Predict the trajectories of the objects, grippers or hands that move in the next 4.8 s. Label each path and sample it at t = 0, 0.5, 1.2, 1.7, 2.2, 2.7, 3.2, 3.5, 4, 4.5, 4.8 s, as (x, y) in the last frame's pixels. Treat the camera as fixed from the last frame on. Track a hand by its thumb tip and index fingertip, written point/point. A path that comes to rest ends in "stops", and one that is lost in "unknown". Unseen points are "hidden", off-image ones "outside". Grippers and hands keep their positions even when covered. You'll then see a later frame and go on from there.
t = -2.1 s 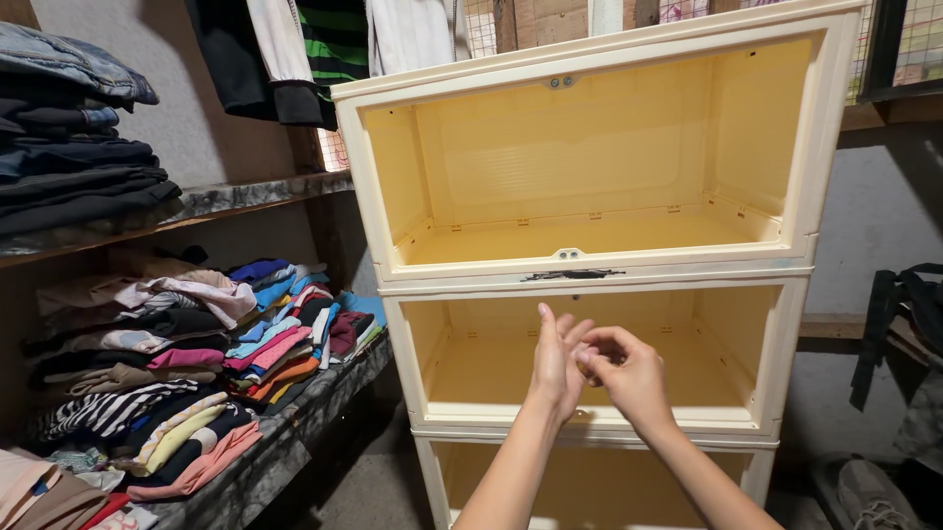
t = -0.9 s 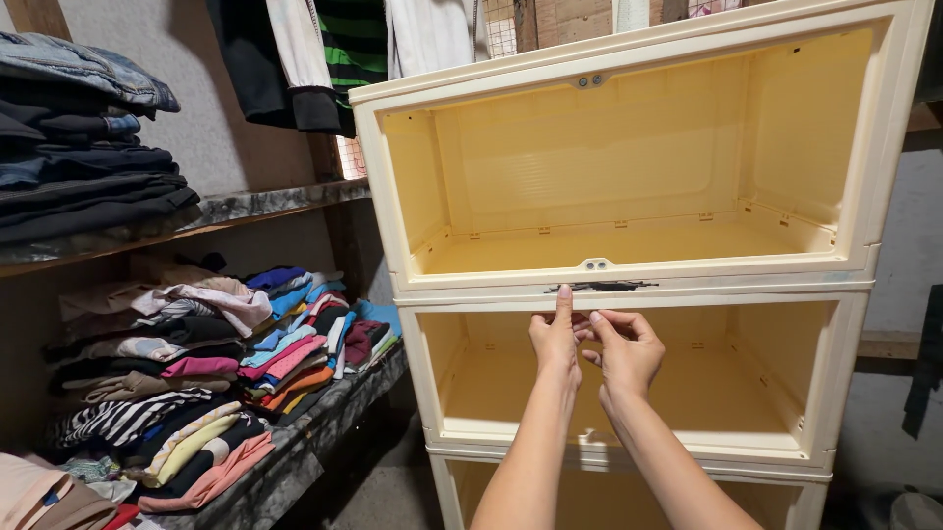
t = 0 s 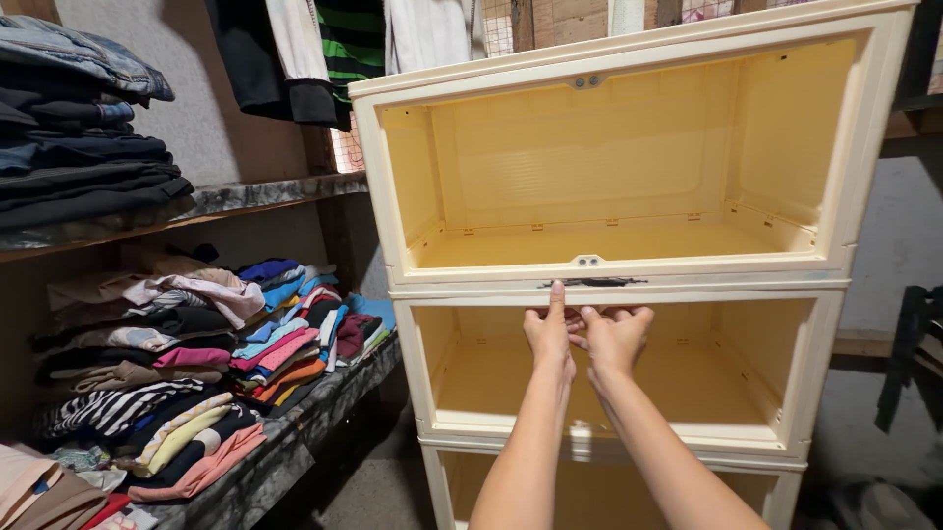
left hand: (556, 283)/(554, 299) (566, 366)/(577, 376) (822, 508)/(835, 512) outside outside outside outside outside outside outside outside
right hand: (587, 304)/(620, 302) (663, 424)/(662, 421) outside outside unknown

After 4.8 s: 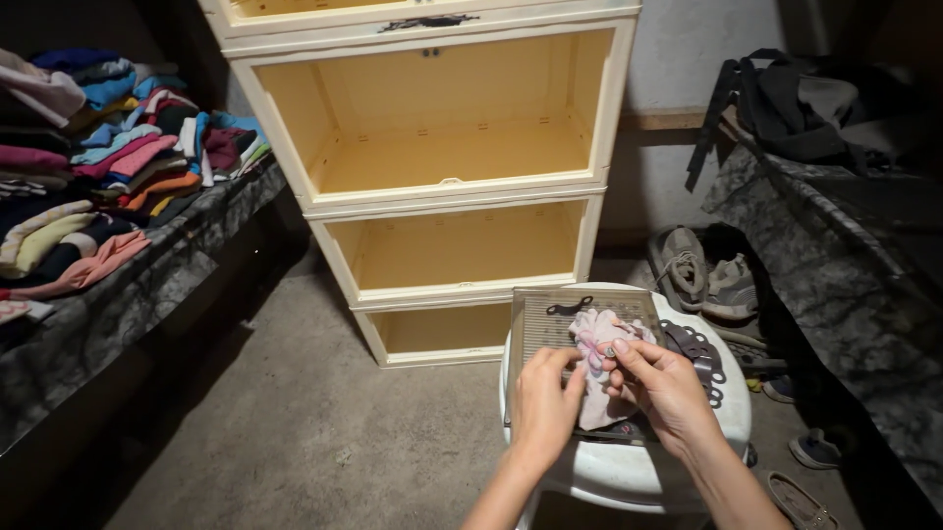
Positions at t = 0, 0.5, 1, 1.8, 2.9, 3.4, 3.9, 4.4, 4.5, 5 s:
pale pink cloth rag: (601, 365) (601, 365) (606, 366) (592, 392) (595, 402) (599, 408) (622, 388) (626, 382) (615, 378) (596, 387)
small round metal magnet: (609, 350) (581, 348) (559, 342) hidden hidden hidden hidden hidden hidden hidden
left hand: (583, 369)/(578, 354) (579, 357)/(579, 352) (553, 347)/(550, 340) (570, 360)/(572, 348) (580, 344)/(582, 336) (571, 362)/(571, 346) unknown
right hand: (620, 344)/(606, 353) (593, 348)/(583, 347) (623, 397)/(619, 378) (585, 346)/(587, 342) (595, 343)/(587, 333) (606, 344)/(597, 348) (660, 335)/(645, 325) (653, 323)/(637, 316) (639, 321)/(624, 316) (596, 335)/(587, 337)

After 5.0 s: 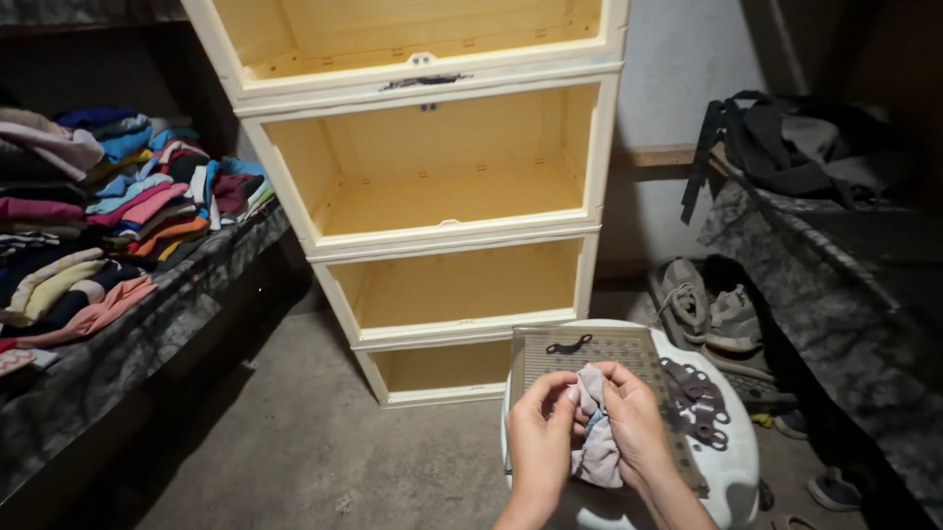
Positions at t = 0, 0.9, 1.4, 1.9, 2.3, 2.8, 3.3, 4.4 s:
pale pink cloth rag: (595, 427) (619, 418) (604, 433) (646, 412) (603, 404) (629, 402) (606, 402) (607, 423)
left hand: (572, 390)/(576, 381) (539, 371)/(541, 366) (545, 374)/(550, 373) (600, 410)/(599, 398) (568, 388)/(565, 381) (588, 397)/(595, 391) (583, 400)/(585, 390) (577, 416)/(578, 408)
right hand: (592, 374)/(583, 376) (639, 362)/(640, 357) (615, 433)/(608, 398) (667, 377)/(626, 385) (610, 422)/(615, 367) (637, 393)/(614, 374) (601, 392)/(595, 384) (594, 389)/(585, 395)

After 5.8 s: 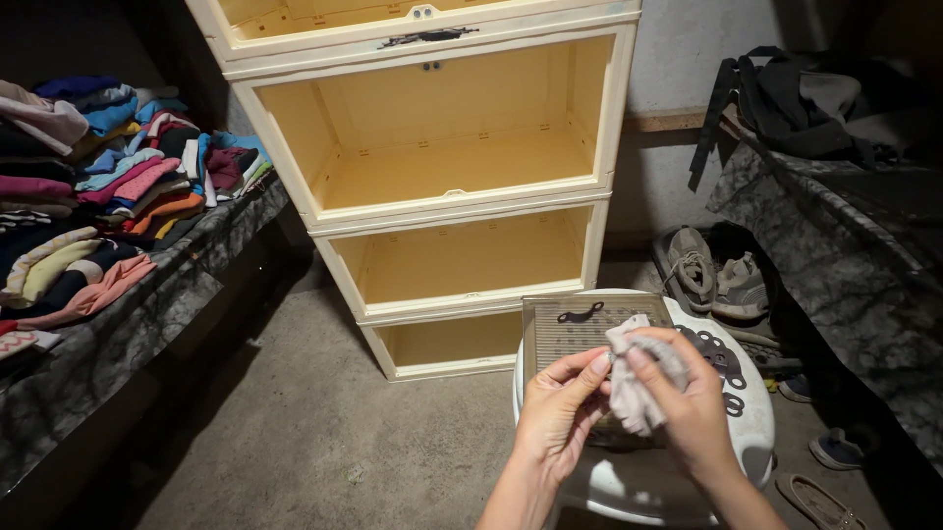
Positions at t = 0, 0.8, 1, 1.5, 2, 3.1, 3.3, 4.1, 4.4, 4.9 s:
pale pink cloth rag: (638, 375) (635, 391) (631, 392) (634, 393) (635, 391) (619, 396) stops
left hand: (602, 364)/(604, 354) (604, 379)/(604, 364) (605, 381)/(598, 364) (603, 380)/(599, 363) (593, 371)/(592, 359) (589, 366)/(590, 359) (588, 367)/(594, 361) (591, 368)/(591, 364) (578, 363)/(584, 360) (582, 363)/(591, 362)
right hand: (634, 356)/(629, 342) (619, 358)/(610, 356) (616, 365)/(612, 361) (620, 361)/(612, 353) (624, 356)/(610, 350) (611, 360)/(608, 357) (614, 359)/(610, 354) (610, 366)/(619, 370) (602, 369)/(608, 372) (599, 371)/(597, 356)

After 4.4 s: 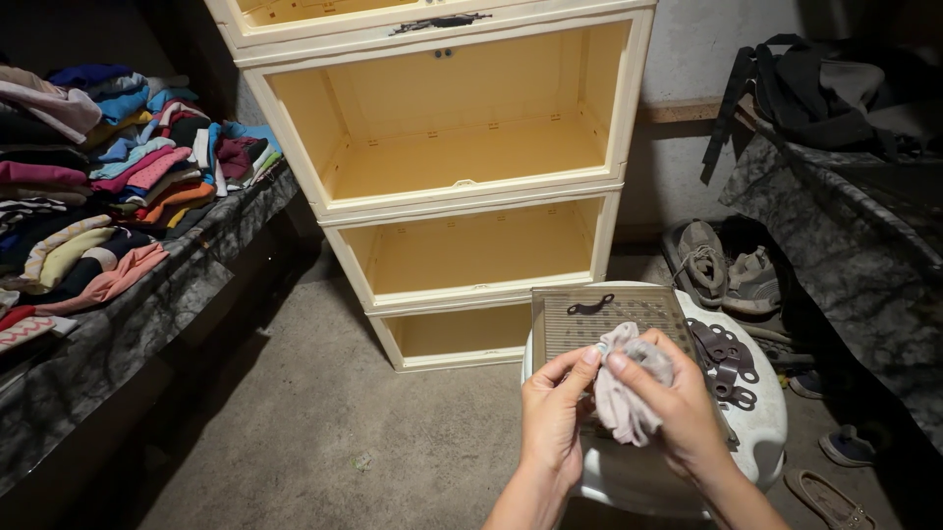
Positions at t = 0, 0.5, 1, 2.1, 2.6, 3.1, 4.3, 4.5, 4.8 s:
pale pink cloth rag: (629, 384) (632, 383) (638, 383) (648, 374) (662, 365) (650, 362) (669, 360) stops
small round metal magnet: hidden hidden hidden (617, 356) (610, 358) hidden (527, 379) (510, 364) (492, 295)
left hand: (593, 354)/(598, 352) (597, 354)/(606, 353) (604, 357)/(613, 347) (608, 359)/(622, 345) (608, 360)/(621, 352) (573, 349)/(581, 347) (545, 354)/(552, 375) (528, 347)/(540, 360) (485, 330)/(497, 336)
right hand: (617, 360)/(623, 364) (614, 362)/(612, 348) (625, 363)/(623, 357) (636, 346)/(639, 342) (654, 336)/(664, 334) (629, 345)/(646, 329) (559, 366)/(562, 361) (550, 353)/(550, 347) (528, 302)/(528, 300)

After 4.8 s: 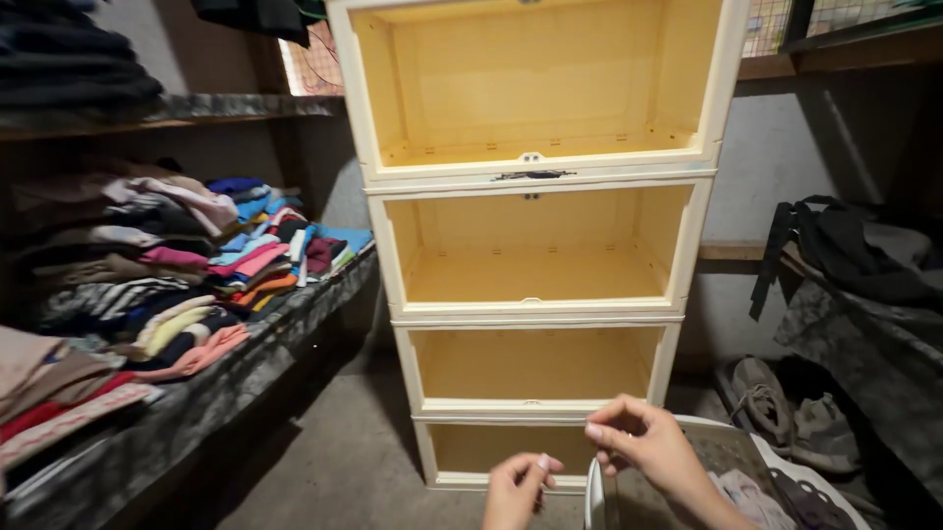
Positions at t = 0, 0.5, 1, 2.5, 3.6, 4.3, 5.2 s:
pale pink cloth rag: (751, 501) hidden hidden hidden (738, 509) (708, 469) (611, 494)
small round metal magnet: (587, 421) (558, 346) (539, 296) (529, 301) (543, 299) stops
small round metal magnet: hidden hidden hidden hidden hidden (614, 480) (574, 441)
left hand: (547, 453)/(559, 461) (531, 315)/(531, 302) (523, 312)/(531, 302) (531, 312)/(529, 302) (669, 521)/(660, 506) (607, 477)/(613, 474) (559, 439)/(567, 438)
right hand: (598, 429)/(597, 426) (580, 341)/(581, 342) (545, 309)/(548, 304) (537, 306)/(544, 305) (721, 488)/(713, 464) (697, 424)/(696, 428) (617, 448)/(608, 434)

